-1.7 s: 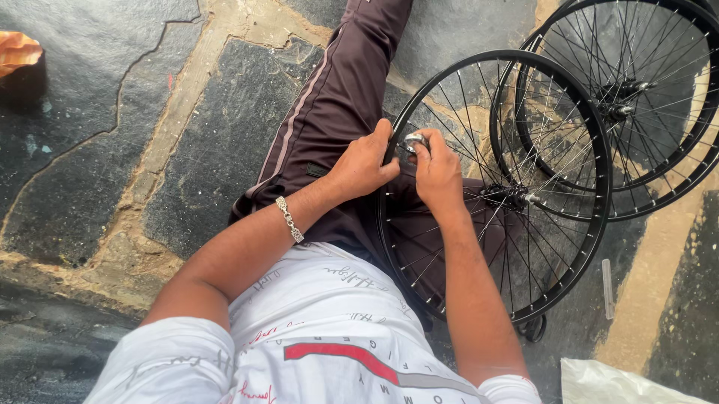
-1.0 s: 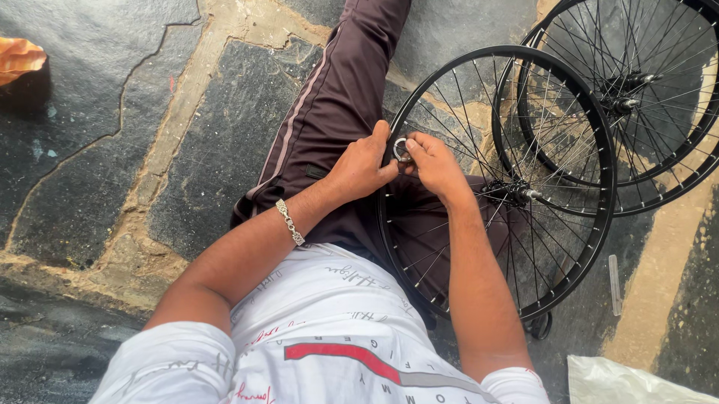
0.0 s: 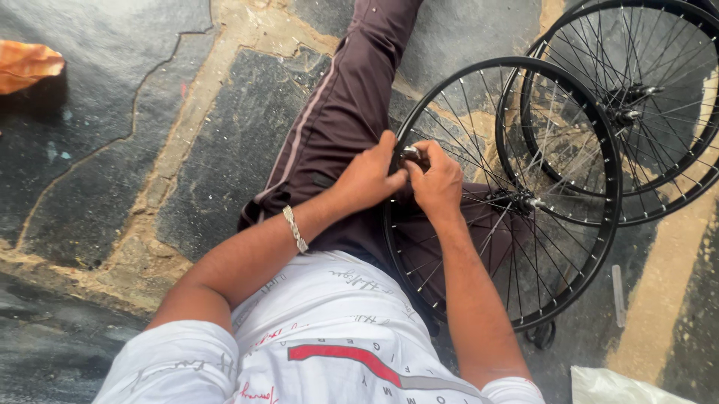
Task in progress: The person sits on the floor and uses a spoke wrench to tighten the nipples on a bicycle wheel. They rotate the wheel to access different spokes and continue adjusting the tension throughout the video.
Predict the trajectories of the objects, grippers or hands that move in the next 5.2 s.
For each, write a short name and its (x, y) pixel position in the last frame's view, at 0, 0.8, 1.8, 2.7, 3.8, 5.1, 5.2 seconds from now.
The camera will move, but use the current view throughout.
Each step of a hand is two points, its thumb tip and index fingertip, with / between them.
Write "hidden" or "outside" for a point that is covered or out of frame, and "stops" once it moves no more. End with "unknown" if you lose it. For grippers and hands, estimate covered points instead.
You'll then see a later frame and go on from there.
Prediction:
black spoked bicycle wheel: (512, 199) (516, 205) (513, 199) (508, 218) (509, 211) (508, 202) (508, 202)
round metal spoke wrench: (412, 155) (440, 133) (414, 153) (431, 145) (452, 143) (407, 149) (406, 149)
left hand: (405, 171)/(391, 147) (408, 184)/(399, 150) (401, 180)/(393, 146) (402, 191)/(404, 146) (401, 183)/(390, 148) (393, 176)/(389, 145) (396, 174)/(389, 144)
right hand: (407, 162)/(416, 150) (437, 130)/(443, 130) (408, 160)/(419, 150) (434, 154)/(439, 145) (447, 144)/(457, 146) (413, 144)/(409, 136) (415, 145)/(411, 137)

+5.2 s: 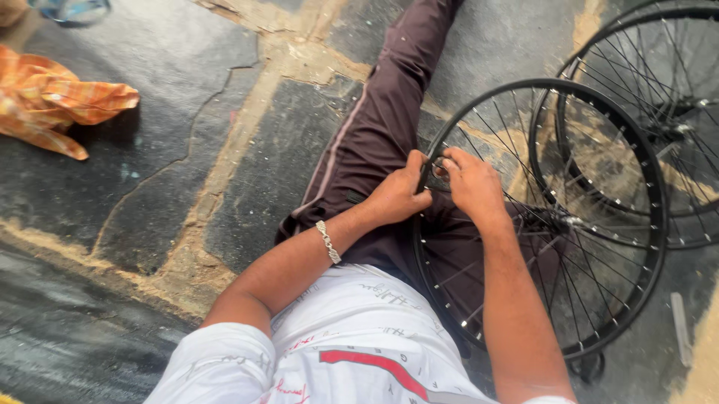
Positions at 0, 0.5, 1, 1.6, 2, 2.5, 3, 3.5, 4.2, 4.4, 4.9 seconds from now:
black spoked bicycle wheel: (549, 219) (531, 213) (518, 209) (518, 216) (515, 216) (539, 237) (557, 234) (536, 231) (522, 220) (525, 218) (528, 206)
round metal spoke wrench: (440, 167) (436, 162) (441, 172) (458, 159) (442, 162) (440, 175) (442, 182) (433, 174) (425, 182) (424, 183) (430, 176)
left hand: (430, 191)/(424, 163) (428, 192)/(418, 161) (429, 205)/(418, 174) (438, 183)/(442, 147) (422, 189)/(409, 176) (427, 179)/(414, 169) (439, 188)/(423, 174) (438, 180)/(416, 162) (426, 176)/(415, 163) stops
right hand: (449, 163)/(446, 155) (441, 162)/(445, 150) (435, 183)/(444, 170) (454, 164)/(461, 165) (439, 165)/(448, 164) (446, 178)/(444, 167) (448, 174)/(447, 171) (437, 164)/(435, 177) (431, 173)/(429, 175) (430, 174)/(430, 170) (428, 183)/(422, 175)

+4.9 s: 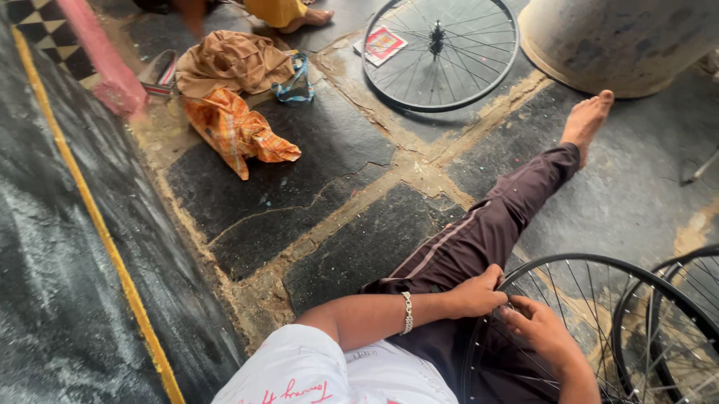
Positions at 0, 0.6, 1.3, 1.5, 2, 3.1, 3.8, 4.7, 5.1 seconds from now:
black spoked bicycle wheel: (609, 387) (611, 388) (619, 395) (622, 394) (610, 394) (607, 393) outside outside outside
round metal spoke wrench: (508, 306) (533, 298) (522, 297) (520, 298) (516, 296) (510, 303) (516, 309) (517, 315) (513, 324)
left hand: (505, 298)/(500, 285) (508, 324)/(519, 282) (503, 320)/(516, 288) (503, 321)/(514, 290) (508, 309)/(512, 284) (510, 304)/(503, 282) (508, 305)/(504, 281) (510, 315)/(512, 291) (502, 322)/(513, 298)
right hand: (505, 311)/(500, 303) (525, 306)/(536, 298) (518, 302)/(517, 289) (515, 304)/(514, 291) (512, 303)/(519, 288) (506, 317)/(511, 295) (503, 316)/(504, 306) (508, 324)/(516, 311) (506, 335)/(508, 317)

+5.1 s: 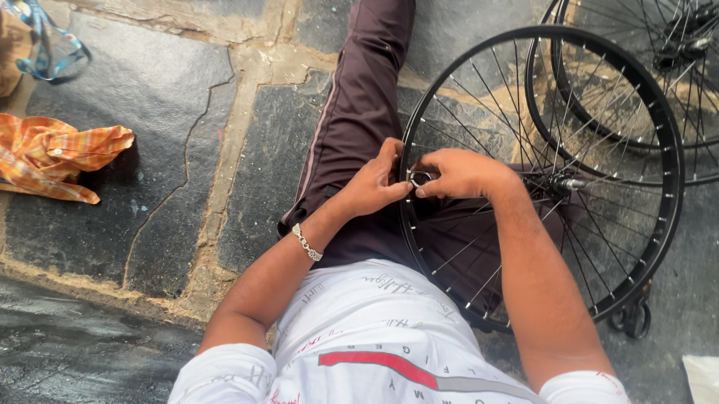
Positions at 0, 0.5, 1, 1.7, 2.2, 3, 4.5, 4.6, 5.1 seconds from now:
round metal spoke wrench: (420, 177) (433, 148) (480, 106) (420, 140) (418, 140) (418, 143) (439, 121) (450, 120) (427, 124)
left hand: (408, 187)/(405, 154) (410, 188)/(407, 145) (417, 179)/(406, 135) (411, 163)/(400, 140) (410, 164)/(401, 143) (411, 163)/(401, 141) (406, 141)/(397, 126) (412, 134)/(402, 118) (412, 138)/(402, 119)
right hand: (419, 195)/(414, 172) (426, 164)/(429, 147) (472, 111)/(474, 109) (418, 135)/(417, 133) (420, 139)/(412, 131) (421, 136)/(414, 135) (437, 124)/(443, 118) (446, 124)/(453, 118) (426, 127)/(430, 120)

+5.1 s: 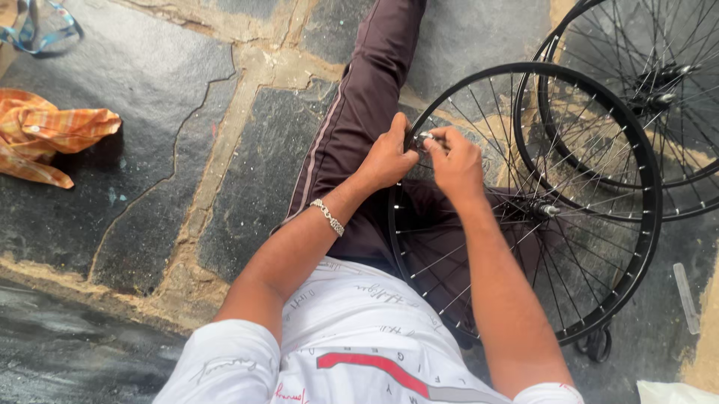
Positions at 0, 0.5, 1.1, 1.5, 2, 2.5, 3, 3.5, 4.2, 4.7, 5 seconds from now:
round metal spoke wrench: (428, 139) (421, 144) (425, 139) (444, 120) (415, 144) (412, 149) (416, 147) (427, 135) (418, 157) stops
left hand: (412, 150)/(404, 132) (411, 150)/(403, 132) (407, 175)/(398, 143) (407, 161)/(394, 149) (406, 159)/(396, 146) (406, 161)/(397, 146) (407, 158)/(398, 144) (412, 178)/(402, 147) (410, 177)/(399, 156) stops
right hand: (427, 141)/(431, 136) (420, 140)/(422, 139) (422, 142)/(431, 140) (436, 122)/(444, 124) (411, 147)/(420, 144) (416, 141)/(417, 138) (413, 155)/(420, 138) (427, 135)/(432, 132) (423, 150)/(423, 150) (423, 152)/(422, 162) (413, 169)/(421, 156)

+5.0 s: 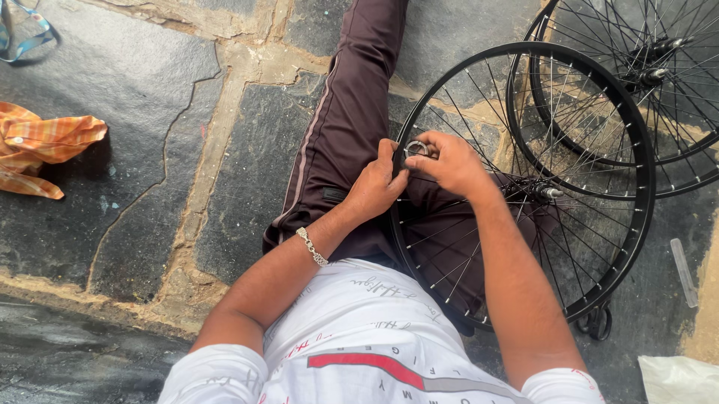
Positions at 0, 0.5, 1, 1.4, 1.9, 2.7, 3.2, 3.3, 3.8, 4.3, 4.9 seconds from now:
round metal spoke wrench: (417, 151) (437, 122) (441, 123) (435, 122) (435, 124) (415, 143) (413, 147) (413, 147) (414, 146) (415, 144) (424, 134)
left hand: (406, 172)/(395, 150) (410, 184)/(402, 136) (412, 182)/(405, 134) (407, 180)/(403, 133) (406, 180)/(403, 130) (402, 180)/(399, 131) (402, 179)/(399, 130) (402, 179)/(398, 131) (400, 178)/(398, 131) (402, 173)/(393, 130) (406, 175)/(394, 141)
right hand: (408, 162)/(416, 149) (423, 132)/(436, 115) (442, 120)/(441, 119) (435, 120)/(435, 116) (438, 120)/(440, 112) (420, 138)/(419, 138) (421, 137)/(421, 140) (420, 136)/(421, 140) (417, 136)/(409, 147) (408, 154)/(419, 138) (414, 139)/(426, 126)

